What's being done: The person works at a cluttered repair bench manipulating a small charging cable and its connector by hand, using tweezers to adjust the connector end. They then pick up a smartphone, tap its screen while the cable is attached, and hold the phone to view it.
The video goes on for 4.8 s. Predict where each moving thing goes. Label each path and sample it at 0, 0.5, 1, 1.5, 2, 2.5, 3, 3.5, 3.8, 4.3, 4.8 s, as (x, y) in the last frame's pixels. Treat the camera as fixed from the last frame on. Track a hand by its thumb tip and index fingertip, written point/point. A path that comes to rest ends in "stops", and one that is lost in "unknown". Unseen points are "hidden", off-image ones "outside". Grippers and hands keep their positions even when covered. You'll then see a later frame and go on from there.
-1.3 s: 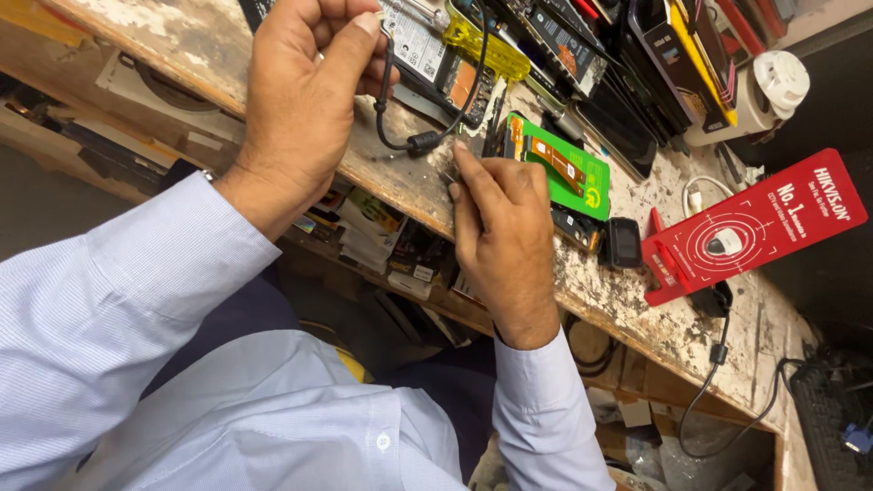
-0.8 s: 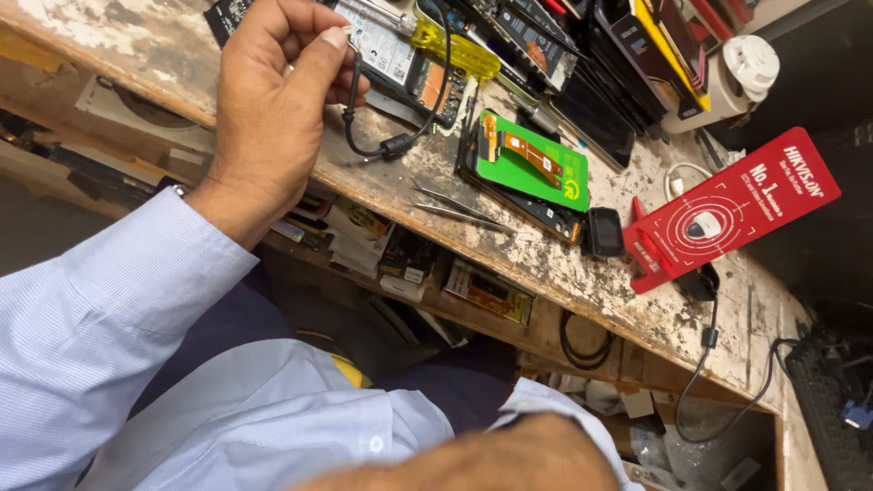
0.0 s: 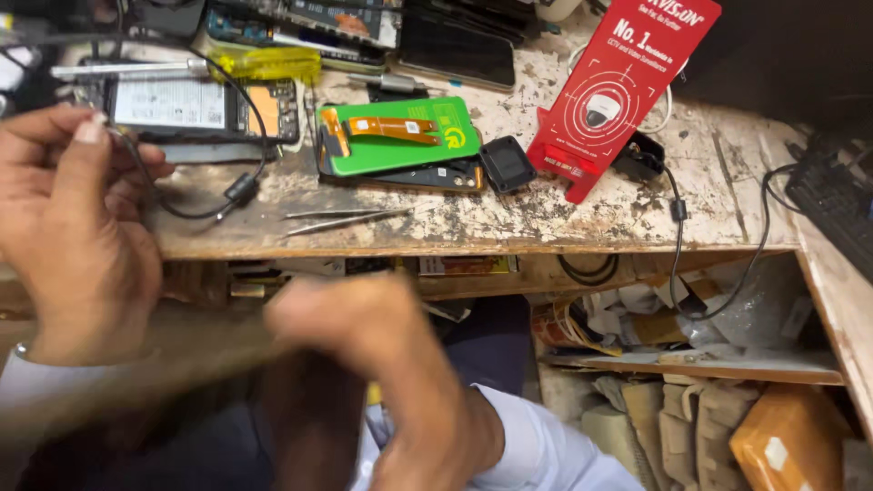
black charging cable with ferrite bead: (225, 207) (218, 203) (214, 199) (223, 194) (224, 192) (222, 192) stops
smartphone with green line on screen: (150, 371) (525, 161) (485, 127) (481, 111) (505, 118) (636, 79) (669, 33) (629, 41) (611, 57) (619, 53) (620, 51)
left hand: (97, 138)/(90, 137) (89, 128)/(81, 128) (84, 125)/(73, 116) (92, 110)/(85, 104) (94, 107)/(82, 97) (70, 111)/(50, 96) (80, 123)/(65, 110) (71, 131)/(62, 112) (64, 139)/(70, 121) (74, 138)/(107, 142) (112, 158)/(115, 122)
right hand: outside/(327, 281) (453, 237)/(573, 174) (494, 214)/(518, 137) (481, 201)/(526, 117) (450, 198)/(513, 113) (529, 135)/(640, 95) (573, 62)/(689, 71) (551, 74)/(661, 76) (616, 98)/(642, 81) (653, 74)/(642, 67) (685, 30)/(664, 48)

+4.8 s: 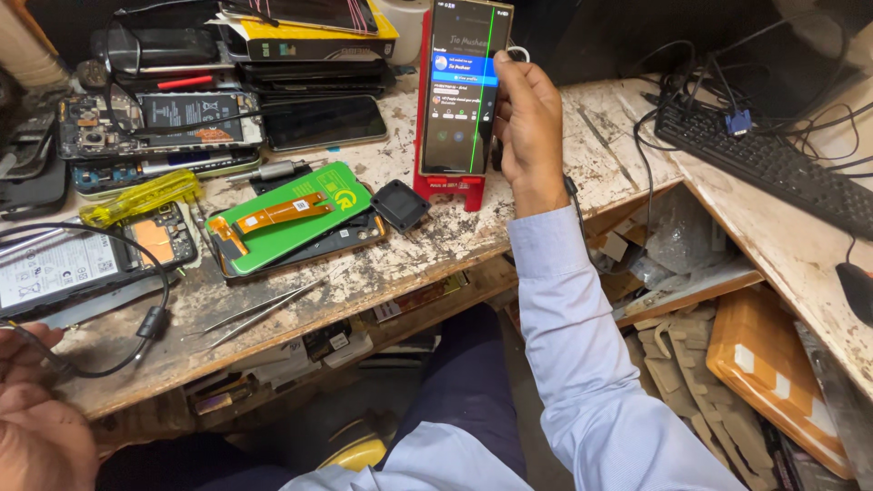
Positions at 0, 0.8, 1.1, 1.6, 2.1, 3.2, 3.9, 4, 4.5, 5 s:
left hand: (18, 356)/(10, 321) outside/(15, 325) (7, 358)/(23, 330) outside/(9, 324) (30, 383)/(16, 328) outside/(29, 328) outside/(30, 327) outside/(26, 325) (37, 377)/(18, 328) outside/(6, 333)
right hand: (506, 57)/(499, 74) (491, 125)/(484, 99) (488, 144)/(490, 106) (499, 79)/(485, 84) (494, 82)/(484, 83) (484, 111)/(481, 115) (466, 161)/(492, 111) (464, 161)/(492, 110) (482, 127)/(488, 97) (471, 124)/(481, 90)

